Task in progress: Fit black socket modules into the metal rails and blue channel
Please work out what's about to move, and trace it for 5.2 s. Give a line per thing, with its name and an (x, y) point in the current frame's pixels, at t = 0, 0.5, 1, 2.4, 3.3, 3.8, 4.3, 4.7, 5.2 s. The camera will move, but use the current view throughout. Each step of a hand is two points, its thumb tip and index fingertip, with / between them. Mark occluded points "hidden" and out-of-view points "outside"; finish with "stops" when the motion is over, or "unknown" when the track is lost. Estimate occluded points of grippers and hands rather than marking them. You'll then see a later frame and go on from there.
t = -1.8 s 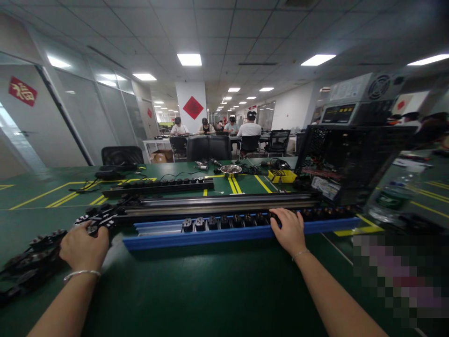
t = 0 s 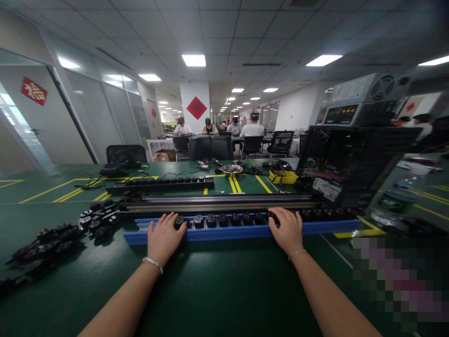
black socket module: (180, 222) (176, 222) (177, 222) (174, 222) (163, 222) (150, 223) (137, 224) (132, 225) (129, 225)
left hand: (184, 224)/(179, 215) (181, 223)/(174, 214) (182, 222)/(176, 215) (178, 223)/(173, 217) (167, 222)/(165, 217) unknown

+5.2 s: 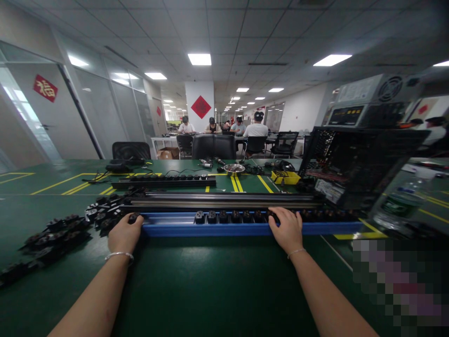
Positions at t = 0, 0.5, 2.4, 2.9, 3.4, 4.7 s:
black socket module: (133, 218) (125, 219) (100, 226) (82, 236) (87, 248) (87, 248)
black socket module: (200, 217) (200, 217) (200, 217) (200, 217) (200, 217) (191, 217)
left hand: (141, 215)/(136, 216) (132, 216)/(126, 216) (112, 223)/(99, 226) (93, 235)/(79, 233) (135, 209)/(131, 200) (195, 217)/(190, 213)

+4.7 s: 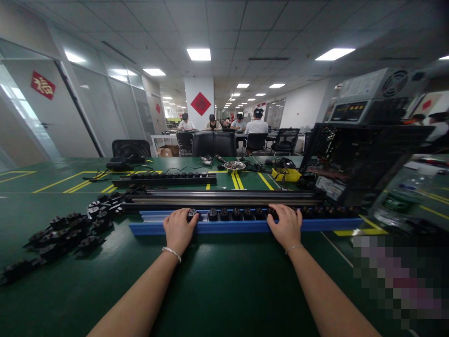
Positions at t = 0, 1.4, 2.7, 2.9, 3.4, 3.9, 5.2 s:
black socket module: (192, 215) (189, 217) (185, 216) (183, 216) (167, 216) (149, 216) (133, 218)
left hand: (196, 215)/(191, 211) (193, 215)/(188, 212) (189, 216)/(184, 213) (188, 215)/(184, 213) (171, 214)/(168, 213) (155, 214)/(151, 213) (140, 216)/(134, 215)

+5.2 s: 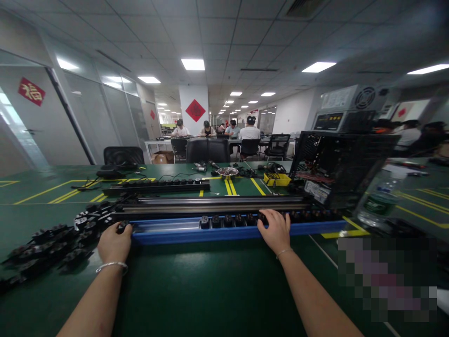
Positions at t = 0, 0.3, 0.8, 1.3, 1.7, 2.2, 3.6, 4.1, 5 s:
black socket module: (122, 227) (118, 228) (103, 232) (98, 239) (97, 242) (96, 245) stops
black socket module: (205, 222) (205, 222) (205, 222) (205, 222) (205, 222) (203, 222) (178, 222) (164, 223) (149, 223)
left hand: (129, 225)/(123, 225) (126, 225)/(119, 225) (114, 226)/(108, 229) (111, 234)/(99, 238) (104, 228)/(90, 224) (208, 224)/(202, 216) (183, 223)/(179, 218) (169, 224)/(167, 220) (154, 225)/(153, 220)

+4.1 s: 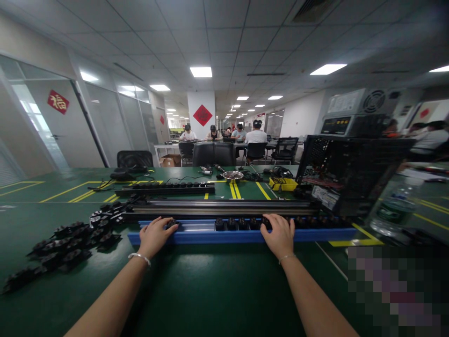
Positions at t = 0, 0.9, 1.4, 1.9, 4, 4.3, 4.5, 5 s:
black socket module: (170, 224) (157, 223) (148, 223) (141, 223) (128, 223) (92, 230) (79, 237) hidden
left hand: (175, 225)/(173, 221) (161, 225)/(160, 221) (152, 225)/(151, 220) (146, 225)/(145, 220) (131, 224)/(129, 224) (96, 229)/(90, 233) (88, 234)/(82, 236) (143, 214)/(135, 207)

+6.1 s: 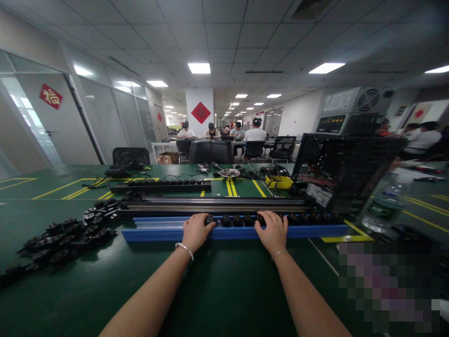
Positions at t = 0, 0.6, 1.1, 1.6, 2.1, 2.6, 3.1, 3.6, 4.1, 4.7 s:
black socket module: (210, 220) (198, 220) (188, 221) (184, 220) (185, 221) (185, 221) (181, 221) (168, 221) (149, 221) (138, 222)
left hand: (213, 222)/(209, 215) (200, 222)/(198, 216) (189, 222)/(188, 216) (186, 223)/(186, 216) (186, 223)/(185, 216) (187, 224)/(185, 217) (183, 223)/(182, 217) (169, 223)/(169, 217) (153, 224)/(153, 217) (143, 225)/(141, 218)
right hand: (259, 222)/(258, 214) (259, 221)/(259, 214) (259, 221)/(259, 214) (249, 223)/(246, 210) (215, 240)/(209, 227) (221, 233)/(213, 229) (224, 234)/(215, 228) (226, 235)/(217, 229) stops

